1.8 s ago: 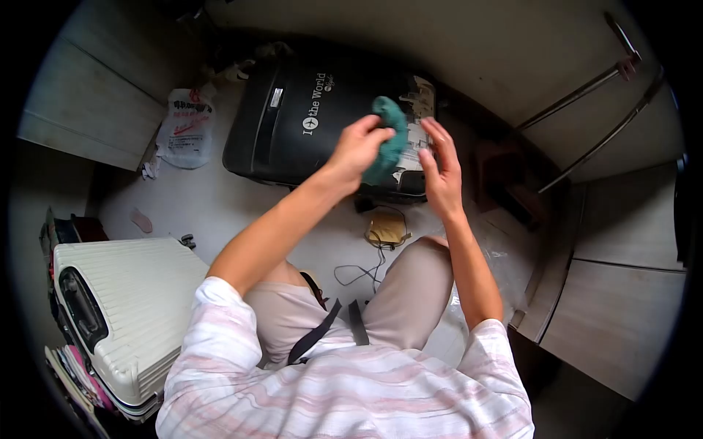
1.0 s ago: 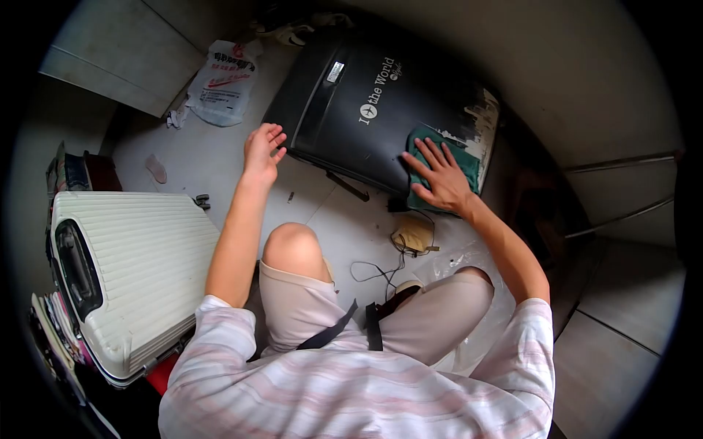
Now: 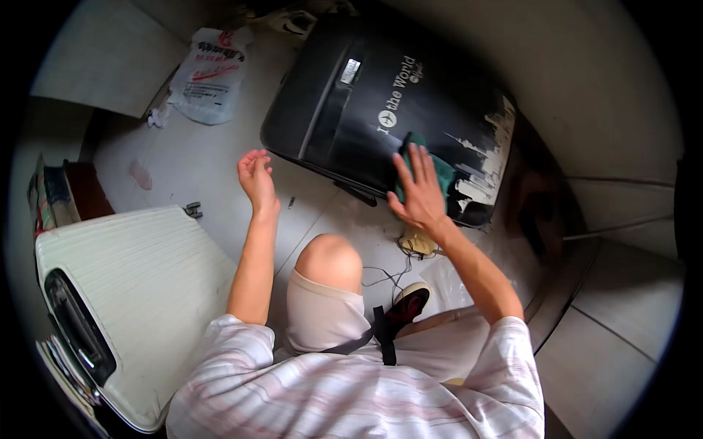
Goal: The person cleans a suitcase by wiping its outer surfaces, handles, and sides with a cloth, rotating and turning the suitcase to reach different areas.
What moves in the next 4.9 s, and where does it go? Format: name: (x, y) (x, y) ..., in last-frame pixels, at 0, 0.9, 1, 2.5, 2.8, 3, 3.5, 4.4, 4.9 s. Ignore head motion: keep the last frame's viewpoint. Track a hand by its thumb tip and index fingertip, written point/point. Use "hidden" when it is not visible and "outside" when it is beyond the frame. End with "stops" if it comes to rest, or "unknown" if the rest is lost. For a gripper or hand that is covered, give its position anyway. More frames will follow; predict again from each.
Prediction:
green cleaning cloth: (427, 171) (284, 128) (275, 117) (327, 19) (304, 62) (311, 45) (295, 79) (287, 157) (338, 129)
left hand: (262, 158)/(256, 152) (248, 166)/(255, 160) (251, 170)/(263, 163) (271, 146)/(262, 144) (272, 146)/(264, 144) (272, 146)/(263, 144) (265, 148)/(263, 146) (237, 162)/(238, 156) (276, 135)/(286, 130)
right hand: (393, 193)/(398, 154) (272, 158)/(257, 138) (256, 127)/(250, 111) (326, 9)/(336, 4) (289, 78)/(302, 52) (299, 54)/(315, 31) (275, 100)/(300, 71) (288, 180)/(274, 166) (310, 125)/(307, 102)

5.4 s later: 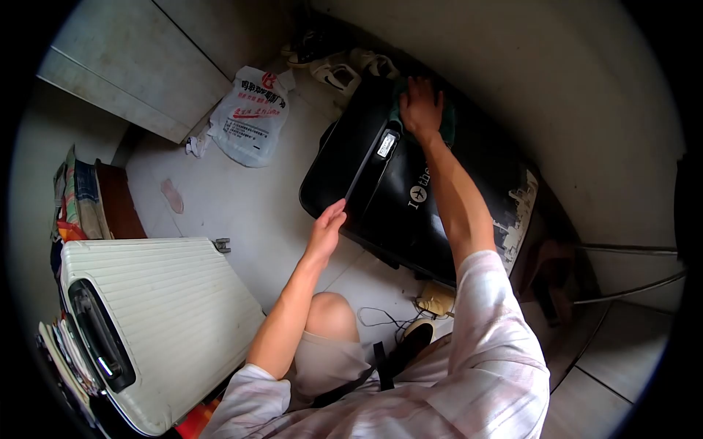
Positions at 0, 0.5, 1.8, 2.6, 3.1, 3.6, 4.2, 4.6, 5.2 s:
green cleaning cloth: (426, 114) (394, 147) (496, 155) (475, 128) (445, 113) (527, 179) (504, 153) (522, 193) (526, 185)
right hand: (404, 95)/(411, 77) (368, 140)/(368, 115) (495, 155)/(491, 132) (463, 122)/(469, 109) (424, 97)/(427, 89) (526, 169)/(530, 162) (490, 142)/(496, 126) (518, 202)/(523, 182) (521, 177)/(531, 157)

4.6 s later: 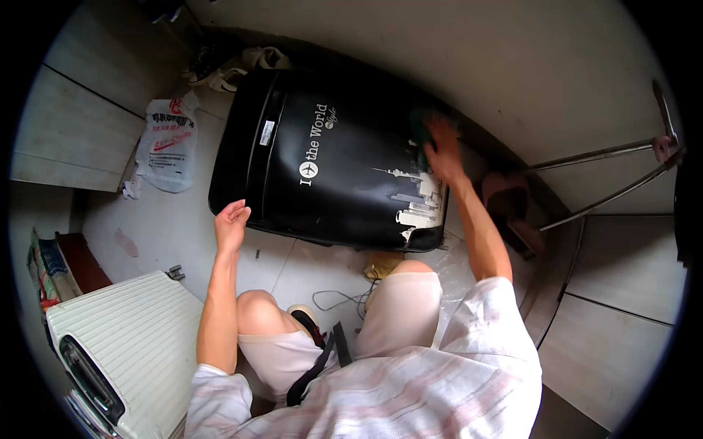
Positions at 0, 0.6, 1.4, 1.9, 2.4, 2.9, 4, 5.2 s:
green cleaning cloth: (428, 134) (430, 124) (405, 122) (382, 163) (376, 201) (355, 125) (350, 118) (348, 222)
left hand: (248, 209)/(245, 201) (248, 207)/(245, 198) (249, 209)/(243, 199) (280, 213)/(275, 193) (280, 224)/(276, 203) (279, 225)/(275, 202) (249, 223)/(255, 212) (205, 229)/(209, 224)
right hand: (427, 144)/(427, 122) (422, 118)/(427, 95) (383, 111)/(383, 89) (368, 159)/(359, 134) (366, 214)/(357, 186) (335, 132)/(331, 107) (334, 115)/(326, 92) (345, 241)/(323, 227)

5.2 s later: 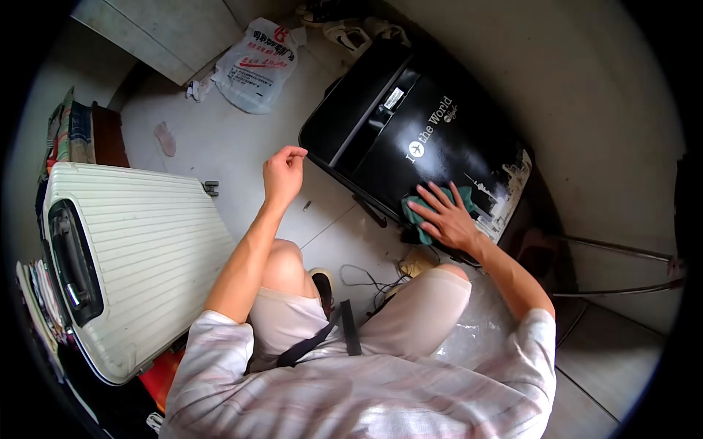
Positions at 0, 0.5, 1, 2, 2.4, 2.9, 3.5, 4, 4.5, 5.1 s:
green cleaning cloth: (435, 211) (404, 197) (421, 197) (517, 170) (512, 202) (521, 181) (469, 199) (459, 210) (538, 191) (500, 243)
left hand: (297, 155)/(303, 153) (305, 159)/(311, 157) (347, 170)/(352, 167) (449, 246)/(466, 225) (452, 243)/(466, 225) (448, 242)/(461, 224) (463, 180)/(455, 181) (479, 177)/(474, 188) (503, 209)/(511, 189) (465, 227)/(476, 212)
right hand: (424, 226)/(412, 206) (394, 216)/(378, 199) (390, 212)/(377, 194) (512, 154)/(523, 140) (500, 222)/(509, 204) (510, 185)/(534, 176) (494, 208)/(500, 199) (463, 219)/(461, 204) (565, 175)/(549, 170) (490, 247)/(498, 245)

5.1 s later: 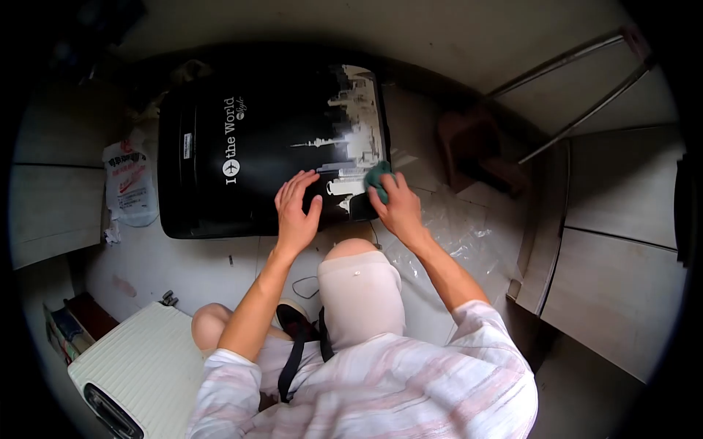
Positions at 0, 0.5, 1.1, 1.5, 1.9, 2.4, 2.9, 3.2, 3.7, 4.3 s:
green cleaning cloth: (378, 179) (358, 193) (355, 203) (352, 218) (355, 246) (349, 248) (343, 249) (336, 225) (300, 234) (401, 236)
left hand: (317, 199)/(316, 177) (269, 212)/(269, 199) (252, 223)/(253, 212) (222, 237)/(215, 222) (241, 249)/(233, 239) (302, 313)/(305, 304) (255, 243)/(261, 235) (240, 251)/(242, 243) (250, 256)/(249, 251) (346, 249)/(344, 247)
right hand: (370, 192)/(377, 182) (353, 201)/(360, 195) (357, 215)/(353, 208) (347, 229)/(348, 221) (359, 255)/(351, 255) (299, 237)/(289, 238) (360, 238)/(345, 228) (355, 212)/(335, 202) (316, 213)/(300, 206) (420, 234)/(406, 219)

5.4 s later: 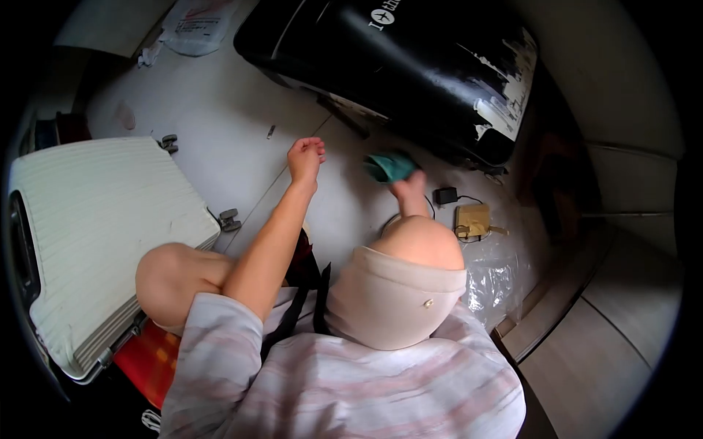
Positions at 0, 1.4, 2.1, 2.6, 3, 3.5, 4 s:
green cleaning cloth: (390, 167) (356, 122) (263, 83) (289, 86) (290, 89) (248, 68) (259, 78)
left hand: (312, 145)/(318, 139) (286, 152)/(290, 145) (239, 77)/(245, 81) (281, 85)/(279, 89) (282, 87)/(275, 89) (243, 66)/(242, 69) (254, 73)/(252, 79)
right hand: (415, 157)/(403, 145) (382, 120)/(365, 104) (332, 138)/(329, 125) (417, 175)/(406, 174) (425, 172)/(412, 172) (342, 124)/(333, 127) (394, 145)/(380, 146)

